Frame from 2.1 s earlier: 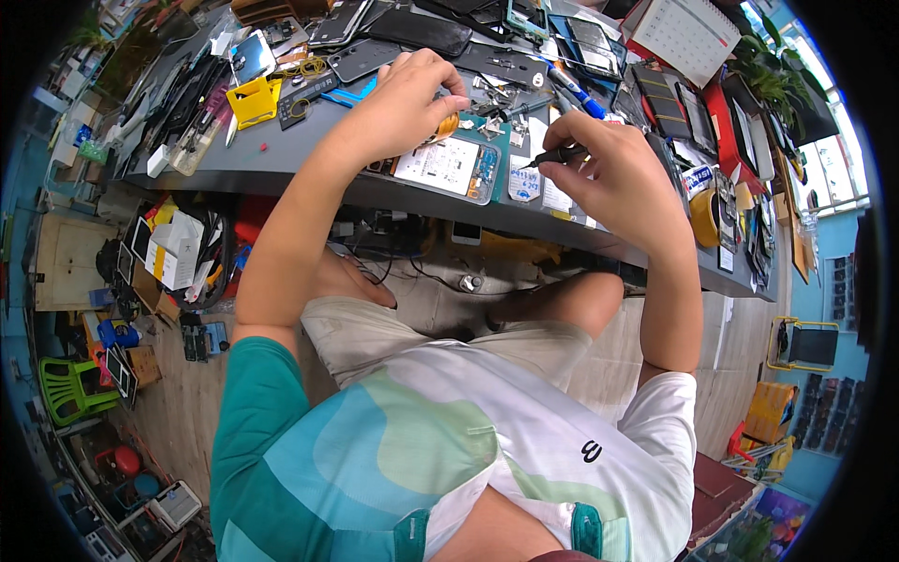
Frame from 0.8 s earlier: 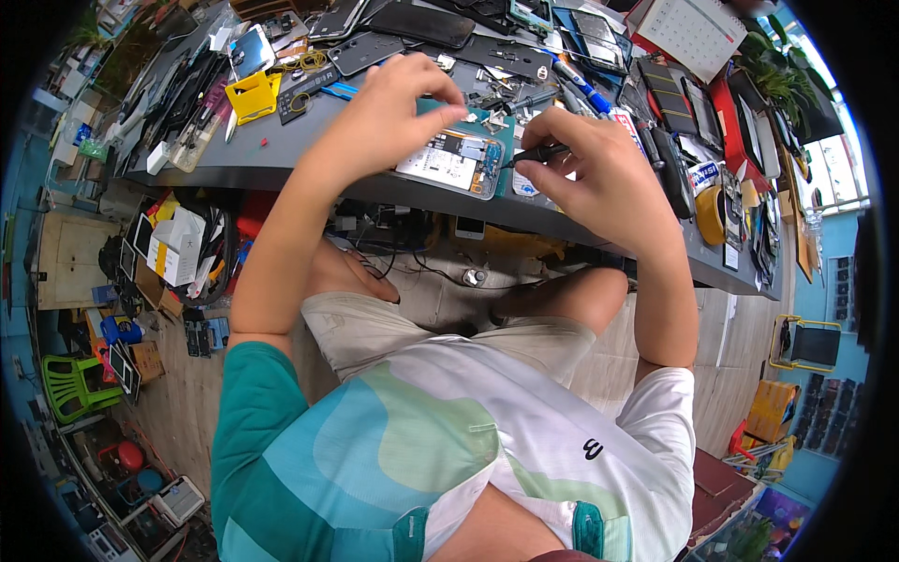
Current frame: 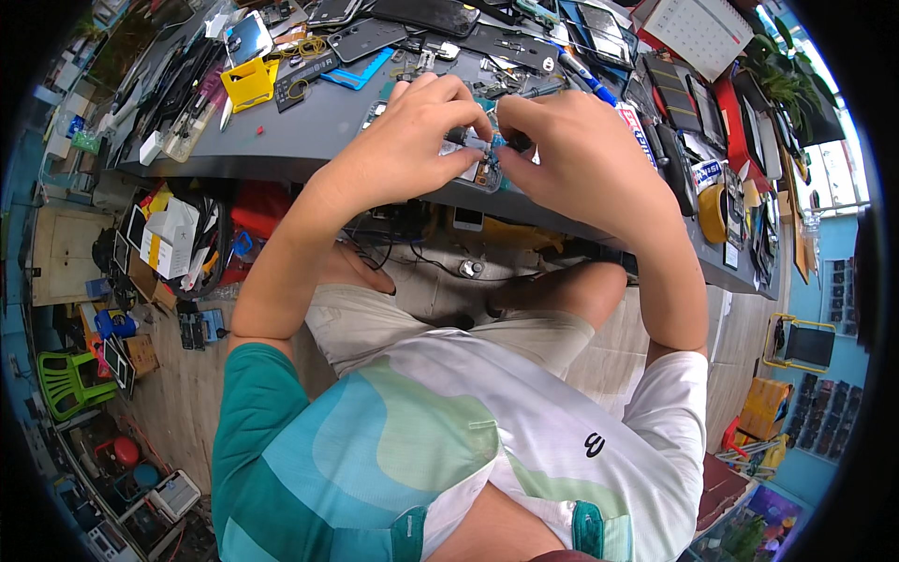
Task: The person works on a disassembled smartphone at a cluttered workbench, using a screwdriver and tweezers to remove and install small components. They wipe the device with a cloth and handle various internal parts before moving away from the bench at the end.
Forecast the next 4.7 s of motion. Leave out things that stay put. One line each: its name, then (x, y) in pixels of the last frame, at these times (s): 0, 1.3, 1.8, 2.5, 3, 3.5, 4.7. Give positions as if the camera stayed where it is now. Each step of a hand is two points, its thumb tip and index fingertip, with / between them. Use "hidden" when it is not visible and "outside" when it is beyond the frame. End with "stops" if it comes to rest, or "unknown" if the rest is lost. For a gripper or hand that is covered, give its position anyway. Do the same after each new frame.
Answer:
dark precision screwdriver: (517, 140) (521, 135) (592, 144) (586, 155) (582, 157) (583, 157) (568, 149)
left hand: (472, 158)/(479, 138) (485, 166)/(484, 147) (492, 166)/(487, 156) (469, 117)/(462, 106) (471, 170)/(468, 158) (477, 173)/(473, 163) (445, 94)/(436, 82)
right hand: (518, 154)/(512, 134) (519, 156)/(513, 133) (576, 147)/(583, 130) (572, 161)/(582, 145) (570, 162)/(581, 145) (569, 165)/(580, 147) (555, 156)/(562, 135)

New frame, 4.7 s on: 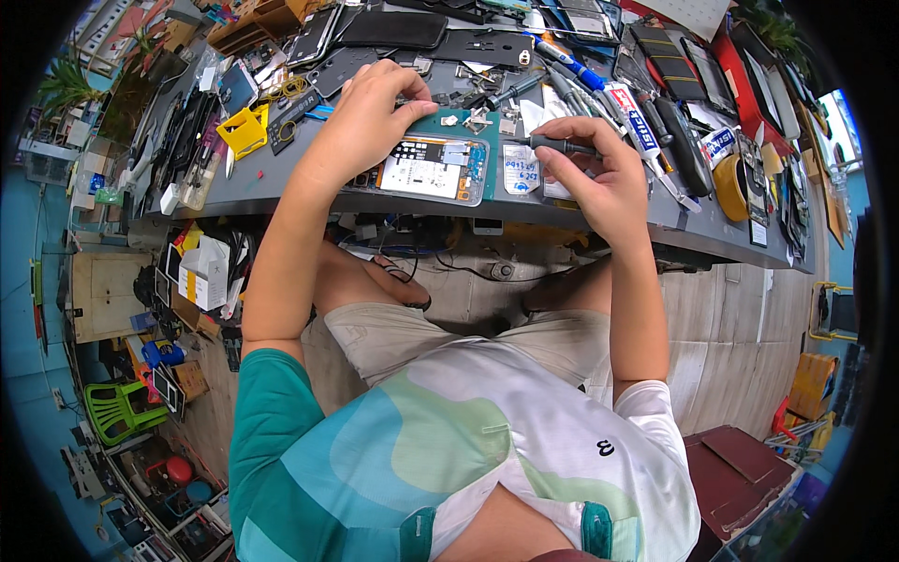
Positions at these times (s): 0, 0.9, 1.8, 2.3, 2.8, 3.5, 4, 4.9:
small blue circuit board: (476, 162) (476, 162) (476, 162) (476, 162) (476, 162) (477, 162) (478, 163) (497, 180)
left hand: (426, 110)/(416, 100) (477, 165)/(466, 141) (443, 178)/(472, 167) (436, 182)/(463, 173) (435, 184)/(462, 173) (439, 192)/(462, 178) (446, 191)/(469, 178) (495, 202)/(487, 177)
right hand: (544, 154)/(548, 131) (563, 144)/(554, 132) (499, 135)/(479, 135) (500, 133)/(480, 136) (502, 131)/(483, 139) (479, 132)/(475, 135) (517, 153)/(490, 141) (520, 212)/(531, 190)

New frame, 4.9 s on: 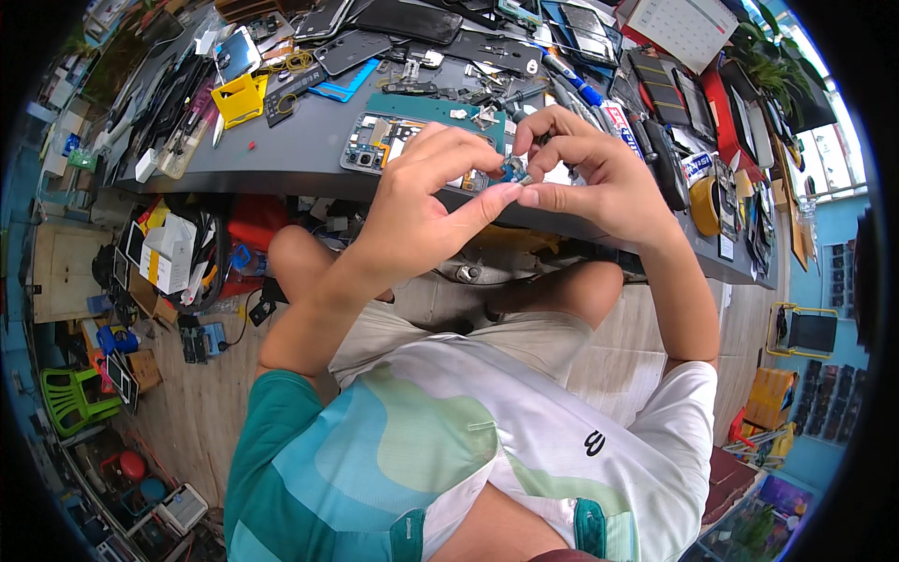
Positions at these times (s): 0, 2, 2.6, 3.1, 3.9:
small blue circuit board: (514, 171) (343, 307) (448, 249) (444, 232) (422, 238)
small white wiping cloth: (541, 129) (541, 129) (516, 152) (498, 151) (568, 132)
left hand: (501, 195)/(496, 170) (338, 316)/(337, 306) (433, 256)/(429, 238) (434, 240)/(430, 223) (413, 252)/(415, 244)
right hand: (525, 206)/(535, 188) (553, 182)/(556, 147) (546, 178)/(528, 147) (523, 209)/(499, 156) (595, 150)/(600, 132)

